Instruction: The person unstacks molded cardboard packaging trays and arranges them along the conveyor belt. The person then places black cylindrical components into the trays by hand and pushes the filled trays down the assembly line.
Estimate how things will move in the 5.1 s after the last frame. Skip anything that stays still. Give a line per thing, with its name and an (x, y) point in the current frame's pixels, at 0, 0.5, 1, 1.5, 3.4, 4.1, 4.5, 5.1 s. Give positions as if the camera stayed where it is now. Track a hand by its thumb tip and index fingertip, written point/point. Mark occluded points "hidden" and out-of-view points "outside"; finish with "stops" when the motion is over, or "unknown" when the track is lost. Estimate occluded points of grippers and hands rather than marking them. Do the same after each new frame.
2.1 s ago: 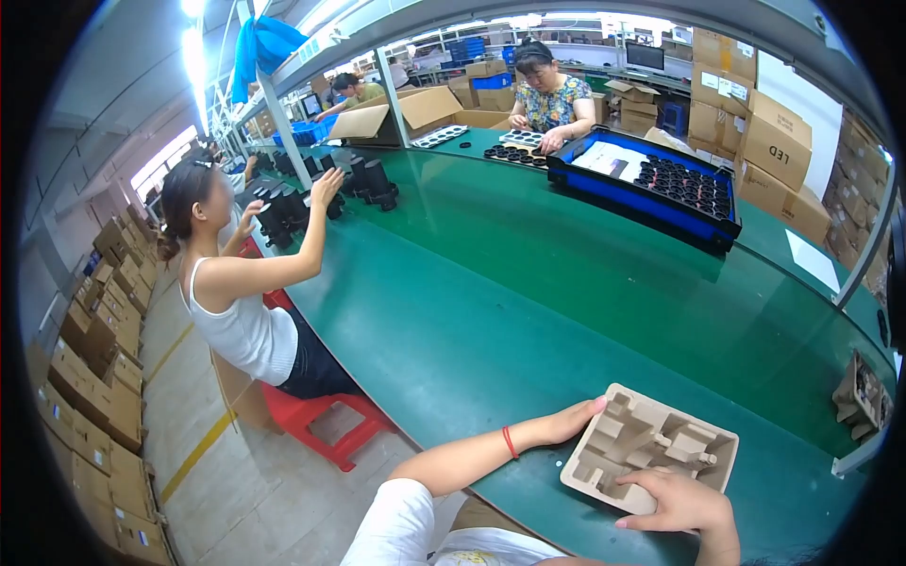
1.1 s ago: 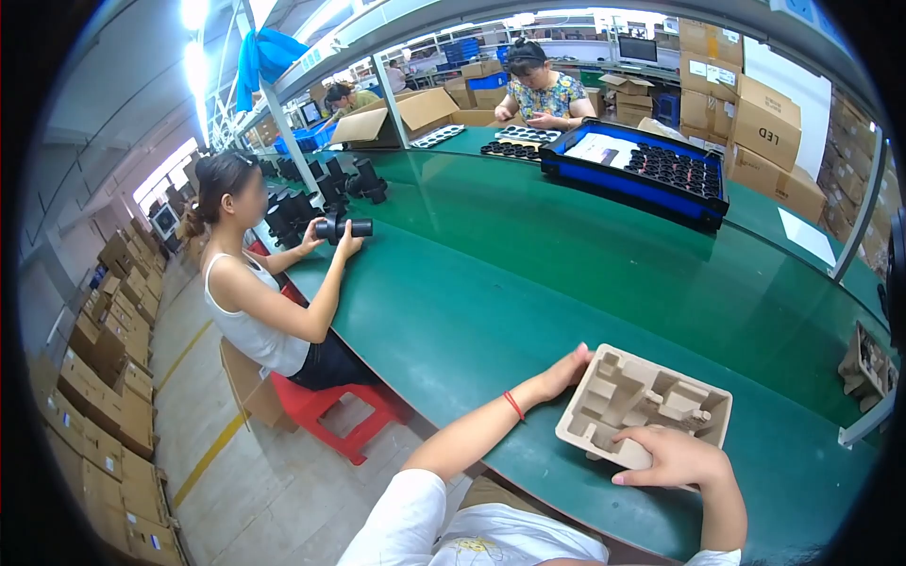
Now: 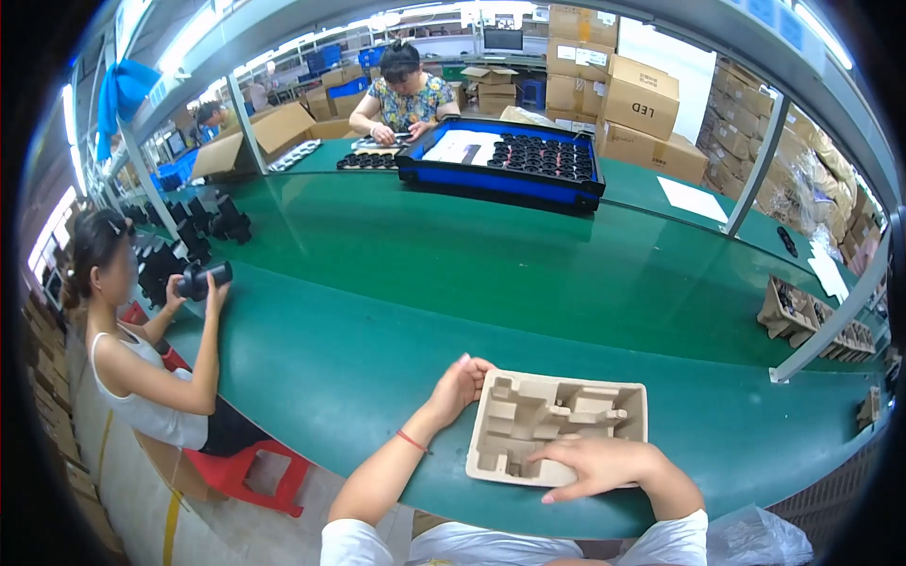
molded cardboard tray: (559, 429) (553, 436) (540, 436) (543, 436) (552, 407) stops
left hand: (465, 354)/(494, 371) (484, 383)/(499, 389) (473, 380)/(486, 389) (475, 378)/(488, 385) outside (760, 554)/(764, 528) (802, 497)/(802, 504) (759, 535)/(754, 543)
right hand: (548, 502)/(532, 459) (576, 495)/(566, 449) (753, 552)/(740, 565) outside unknown

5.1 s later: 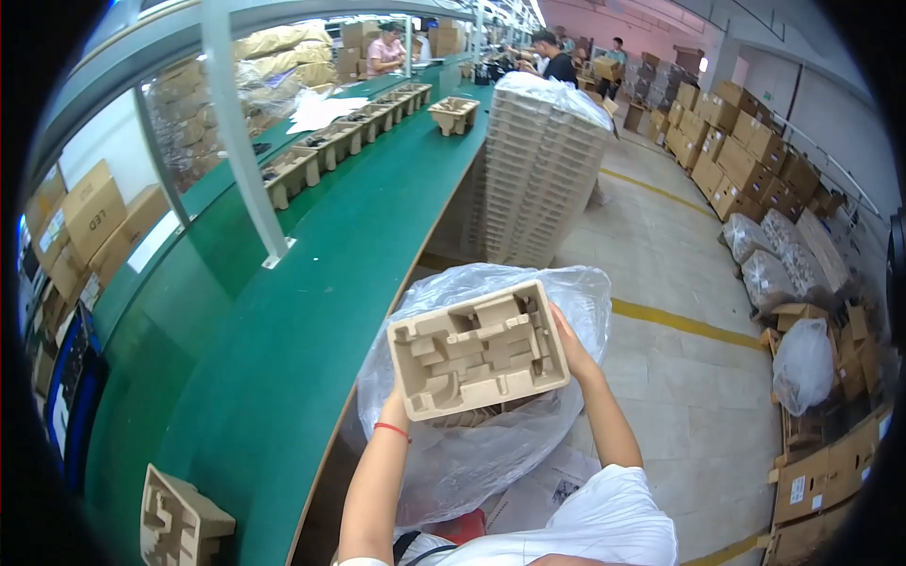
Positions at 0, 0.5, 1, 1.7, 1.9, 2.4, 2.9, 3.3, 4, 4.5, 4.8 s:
molded cardboard tray: (181, 521) (181, 521) (181, 521) (151, 543) (122, 532) hidden hidden hidden hidden hidden hidden
molded cardboard tray: hidden hidden (106, 482) (156, 435) (147, 435) (158, 467) (168, 468) (150, 485) (111, 481) stops
molded cardboard tray: hidden hidden hidden hidden hidden hidden hidden (251, 375) (201, 428) (195, 450) (192, 442)
molded cardboard tray: hidden hidden hidden hidden hidden hidden hidden hidden (215, 390) (198, 408) (197, 403)
stack of molded cardboard trays: (477, 351) (385, 321) (152, 483) (203, 435) (194, 438) (178, 433) (190, 420) (270, 354) (197, 370) (294, 300) (264, 293)
left hand: (418, 336)/(437, 336) (264, 306)/(294, 288) (171, 478)/(145, 467) (191, 555)/(168, 543) (157, 536)/(132, 524) (177, 467)/(154, 454) (194, 460)/(176, 469) (195, 476)/(174, 479) (208, 433)/(191, 430) (210, 442)/(197, 446) (207, 436)/(188, 433)
right hand: (553, 309)/(539, 299) (538, 226)/(495, 222) (211, 300)/(210, 314) (264, 385)/(276, 347) (254, 403)/(260, 366) (242, 329)/(236, 308) (240, 322)/(240, 306) (282, 272)/(302, 261) (225, 268)/(254, 261) (299, 223)/(322, 226) (211, 345)/(223, 342)

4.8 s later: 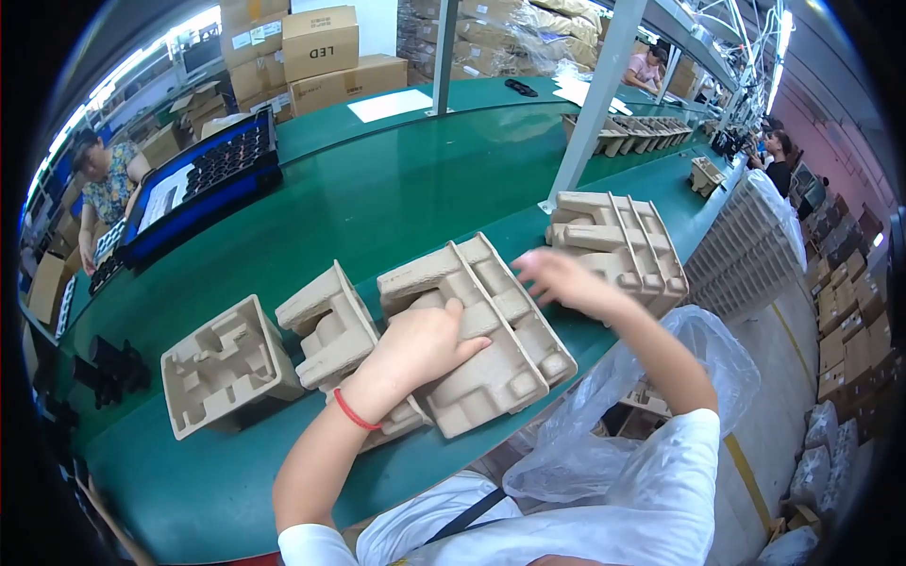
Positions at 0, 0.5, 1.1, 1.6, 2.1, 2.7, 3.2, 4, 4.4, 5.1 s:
molded cardboard tray: (229, 368) (229, 368) (229, 368) (229, 368) (229, 368) (229, 368) (229, 368) (229, 368) (229, 368) (186, 400)
molded cardboard tray: (340, 340) (340, 340) (340, 340) (340, 340) (274, 397) (264, 481) (267, 459) (241, 481) (242, 476) (253, 467)
molded cardboard tray: (460, 340) (457, 344) (463, 338) (477, 375) (446, 388) (455, 412) (463, 434) (352, 397) (343, 420) (343, 420)
molded cardboard tray: (518, 311) (523, 314) (523, 297) (562, 255) (495, 256) (499, 262) (499, 262) (499, 262) (500, 273) (373, 207)
left hand: (487, 343)/(443, 323) (499, 347)/(446, 330) (502, 335)/(451, 326) (475, 369)/(453, 352) (329, 399)/(296, 341) (241, 446)/(270, 407) (226, 472)/(198, 425) (210, 450)/(186, 406) (230, 440)/(198, 383) (242, 440)/(214, 408)
right hand: (531, 259)/(524, 260) (497, 278)/(491, 292) (505, 259)/(516, 281) (575, 201)/(573, 215) (463, 257)/(453, 214) (530, 469)/(452, 425) (443, 425)/(417, 393) (317, 361)/(329, 336) (480, 271)/(455, 277) (371, 162)/(376, 161)

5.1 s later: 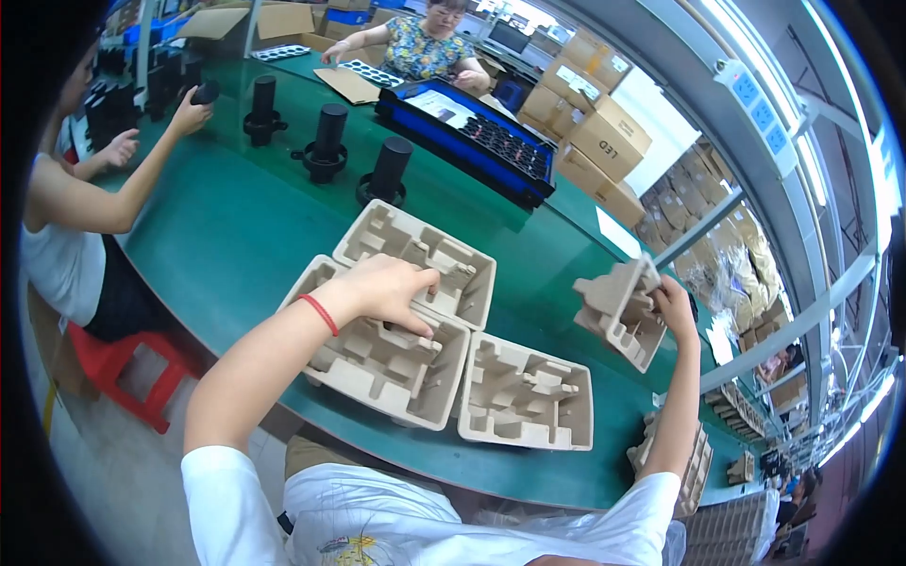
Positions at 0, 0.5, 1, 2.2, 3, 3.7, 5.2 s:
molded cardboard tray: (623, 311) (543, 328) (542, 326) (543, 316) stops
black cylindrical component: (386, 173) (386, 173) (386, 173) (449, 149) (398, 263) (398, 270) (398, 270)
black cylindrical component: (326, 143) (326, 143) (326, 143) (326, 143) (326, 143) (363, 157) (353, 349)
left hand: (426, 334)/(423, 290) (427, 332)/(419, 289) (431, 333)/(423, 291) (320, 226)/(318, 226) (323, 231)/(321, 233) stops
right hand: (651, 291)/(651, 293) (540, 305)/(545, 305) (542, 305)/(540, 293) (470, 158)/(498, 149) (397, 259)/(400, 223) (354, 145)/(378, 110) (350, 305)/(369, 269)

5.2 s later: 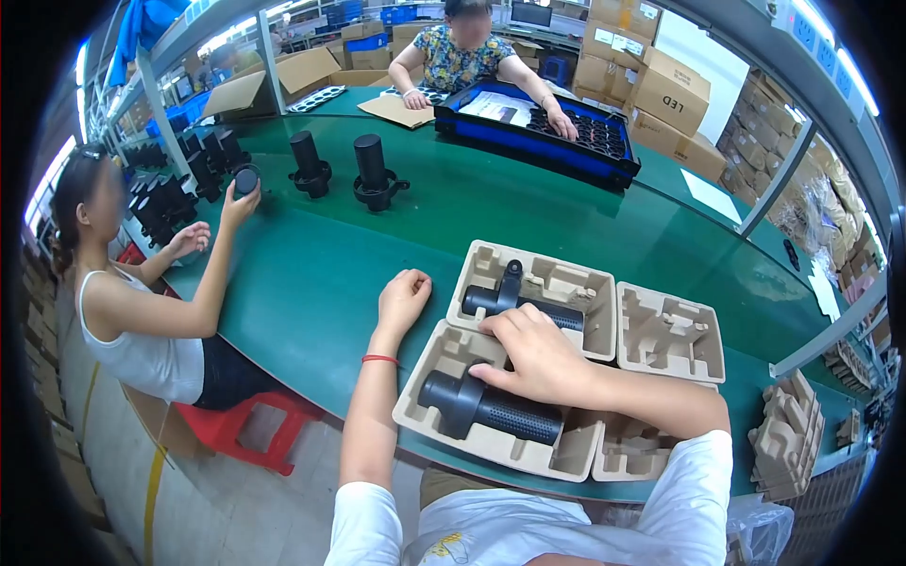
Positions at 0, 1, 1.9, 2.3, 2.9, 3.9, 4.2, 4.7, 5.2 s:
black cylindrical component: (374, 173) (374, 173) (394, 190) (589, 190) (668, 337) stops
black cylindrical component: (307, 164) (307, 164) (307, 164) (307, 164) (307, 164) (307, 164) (307, 164) (333, 174) (308, 201)
right hand: (480, 369)/(491, 326) (499, 231)/(517, 226) (394, 190)/(408, 165) (619, 210)/(620, 167) (691, 317)/(688, 297) (403, 175)/(406, 157) (336, 175)/(338, 144) (346, 174)/(345, 142) (337, 202)/(313, 169)

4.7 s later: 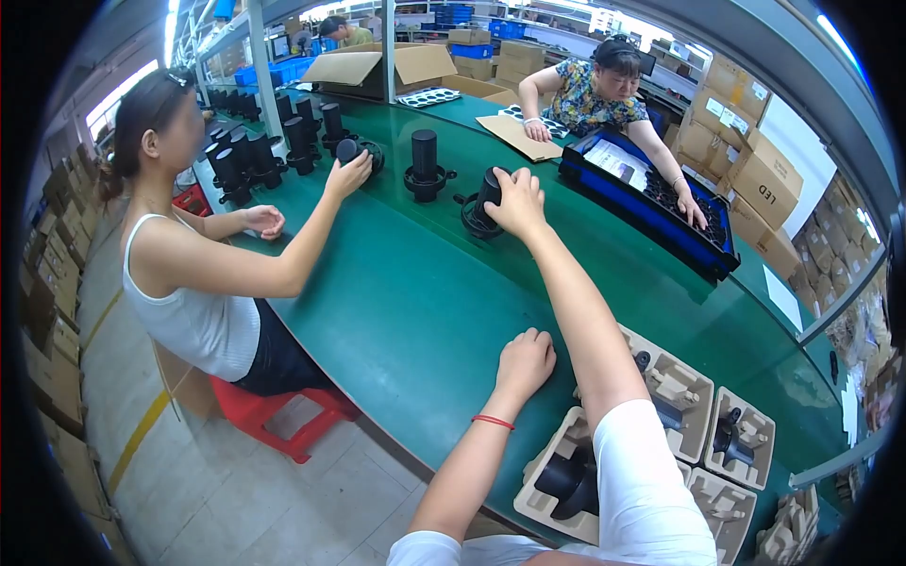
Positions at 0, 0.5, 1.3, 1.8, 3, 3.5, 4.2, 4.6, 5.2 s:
molded cardboard tray: (662, 393) (662, 393) (662, 393) (662, 393) (662, 393) (659, 397) (760, 390) (764, 390) (786, 401)
molded cardboard tray: (566, 478) (566, 478) (566, 478) (566, 478) (566, 478) (577, 471) (530, 402) (575, 297) (659, 307)
molded cardboard tray: (719, 515) (719, 515) (719, 515) (719, 515) (719, 515) (710, 533) (701, 460) (707, 359) (747, 376)
molded cardboard tray: (739, 439) (739, 439) (739, 439) (739, 439) (739, 439) (742, 442) (798, 420) (801, 418) (812, 431)
black cylindrical component: (486, 205) (449, 226) (537, 213) (769, 499) (702, 536) stops
left hand: (547, 347)/(543, 347) (551, 348)/(545, 345) (549, 346)/(545, 345) (544, 349)/(542, 347) (667, 533)/(665, 533) (691, 518)/(658, 520) (668, 443)/(636, 450) (682, 333)/(656, 336) (732, 347)/(714, 343)
right hand: (489, 204)/(495, 169) (473, 233)/(456, 189) (537, 229)/(546, 180) (774, 530)/(804, 494) (698, 557)/(713, 516) (706, 435)/(717, 444) (787, 406)/(791, 413) (793, 403)/(792, 410) (809, 415)/(808, 425)

